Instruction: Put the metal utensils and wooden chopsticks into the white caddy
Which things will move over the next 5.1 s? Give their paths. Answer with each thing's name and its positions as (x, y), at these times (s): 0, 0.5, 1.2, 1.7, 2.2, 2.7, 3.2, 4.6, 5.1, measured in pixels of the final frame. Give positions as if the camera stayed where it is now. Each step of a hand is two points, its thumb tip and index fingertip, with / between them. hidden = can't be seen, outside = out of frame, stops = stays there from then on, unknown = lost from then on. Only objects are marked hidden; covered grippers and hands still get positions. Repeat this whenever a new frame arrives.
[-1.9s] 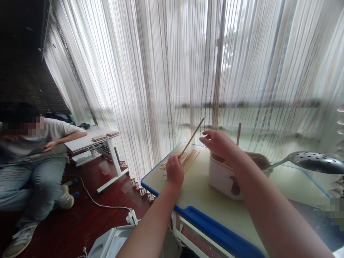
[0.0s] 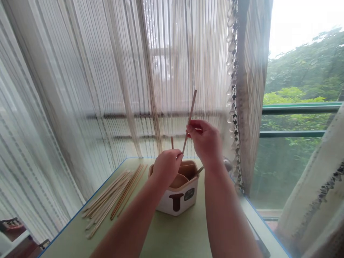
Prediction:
wooden chopstick: (189, 123) (183, 131) (184, 144) (177, 145) (176, 147) (177, 152) (177, 150) (174, 152) (174, 152)
wooden chopstick: hidden hidden hidden hidden hidden hidden hidden (124, 190) (139, 187)
wooden chopstick: (173, 145) (173, 145) (167, 154) (169, 155) (173, 151) stops
left hand: (182, 154)/(182, 157) (180, 159)/(179, 162) (175, 158)/(177, 157) (167, 156)/(168, 156) (174, 149)/(175, 150) (174, 154)/(175, 151) (173, 152)/(175, 151) (99, 194)/(106, 182) (110, 194)/(110, 179)
right hand: (188, 125)/(188, 123) (181, 132)/(181, 130) (179, 146)/(183, 145) (175, 151)/(179, 151) (179, 157)/(178, 160) (182, 161)/(181, 159) (180, 156)/(177, 156) (115, 206)/(120, 203) (134, 204)/(136, 203)

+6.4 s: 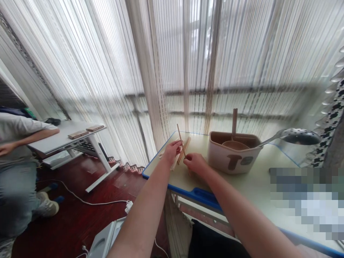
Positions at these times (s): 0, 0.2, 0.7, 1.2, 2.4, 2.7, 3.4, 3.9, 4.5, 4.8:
wooden chopstick: (182, 142) (182, 140) (189, 143) (189, 167) (321, 87) (285, 96) (273, 98) (268, 96) (250, 116) (246, 119)
left hand: (182, 143)/(182, 142) (182, 142)/(183, 142) (188, 149)/(189, 148) (190, 163)/(190, 163) (273, 119)/(271, 119) (264, 119)/(264, 118) (261, 113)/(262, 113) (255, 114)/(252, 117) (237, 105)/(231, 106) (237, 113)/(233, 113)
right hand: (185, 160)/(186, 164) (185, 160)/(184, 162) (197, 144)/(195, 145) (198, 140)/(194, 146) outside/(337, 71) (309, 77)/(292, 86) (284, 84)/(273, 88) (275, 89)/(265, 91) (250, 111)/(248, 111) (245, 117)/(243, 119)

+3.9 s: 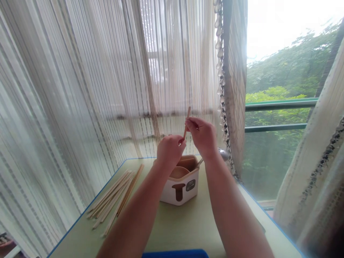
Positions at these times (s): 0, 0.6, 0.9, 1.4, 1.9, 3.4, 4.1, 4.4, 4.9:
wooden chopstick: (187, 126) (182, 142) (179, 145) (176, 146) (176, 147) (174, 148) hidden hidden hidden
left hand: (183, 140)/(183, 143) (167, 134)/(164, 134) (171, 140)/(170, 140) (175, 144)/(174, 144) (176, 142)/(173, 143) (163, 148)/(159, 139) (121, 207)/(122, 206) (117, 211)/(120, 208) (109, 213)/(114, 208)
right hand: (188, 121)/(184, 121) (181, 137)/(180, 137) (179, 142)/(178, 145) (175, 144)/(175, 145) (176, 144)/(175, 145) (179, 138)/(181, 141) (138, 228)/(139, 214) (151, 218)/(154, 205) (150, 224)/(152, 215)

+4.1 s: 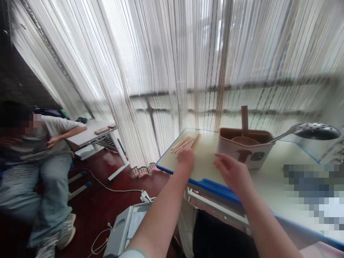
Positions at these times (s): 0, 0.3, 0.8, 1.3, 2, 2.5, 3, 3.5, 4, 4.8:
wooden chopstick: (195, 143) (193, 145) (199, 144) (200, 135) (221, 130) (220, 122) (279, 92) (282, 88) (266, 102) (250, 118)
left hand: (192, 153)/(191, 153) (189, 154)/(190, 154) (186, 153)/(187, 152) (184, 147)/(185, 149) (199, 150)/(201, 151) (206, 147)/(208, 146) (258, 122)/(261, 120) (267, 118)/(268, 118) (254, 119)/(252, 120) (245, 121)/(241, 120)
right hand: (216, 161)/(214, 155) (217, 165)/(217, 160) (217, 167)/(217, 165) (218, 167)/(215, 164) (229, 126)/(227, 124) (226, 111)/(222, 115) (290, 83)/(279, 87) (299, 78)/(286, 84) (272, 96)/(265, 102) (256, 121)/(252, 123)

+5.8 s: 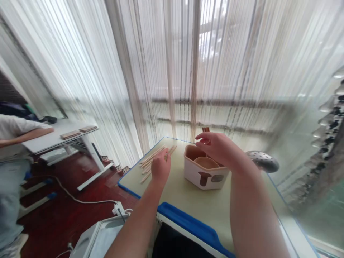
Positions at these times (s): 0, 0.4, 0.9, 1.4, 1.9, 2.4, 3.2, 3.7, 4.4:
wooden chopstick: (172, 151) (172, 151) (162, 158) (168, 168) (159, 165) (162, 154) (161, 150) (177, 147) (203, 117)
left hand: (168, 152)/(168, 147) (156, 174)/(154, 174) (150, 173)/(153, 172) (145, 184)/(149, 181) (144, 187)/(147, 184) (142, 184)/(145, 182) (145, 186)/(148, 183) (159, 182)/(165, 179) (199, 145)/(202, 143)
right hand: (198, 143)/(196, 141) (165, 154)/(162, 148) (157, 182)/(154, 163) (177, 197)/(177, 189) (173, 206)/(173, 201) (167, 194)/(166, 187) (146, 165)/(147, 161) (162, 164)/(163, 155) (204, 119)/(202, 118)

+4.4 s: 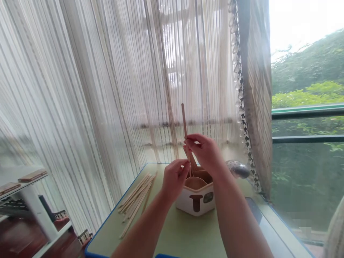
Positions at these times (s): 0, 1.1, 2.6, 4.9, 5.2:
wooden chopstick: (186, 136) (204, 134) (197, 156) hidden hidden
left hand: (188, 164)/(190, 161) (203, 158)/(204, 158) (193, 155)/(192, 156) (142, 228)/(140, 215) (135, 222)/(138, 216)
right hand: (188, 139)/(186, 138) (204, 140)/(202, 139) (202, 161)/(201, 160) (141, 214)/(140, 204) (149, 213)/(148, 206)

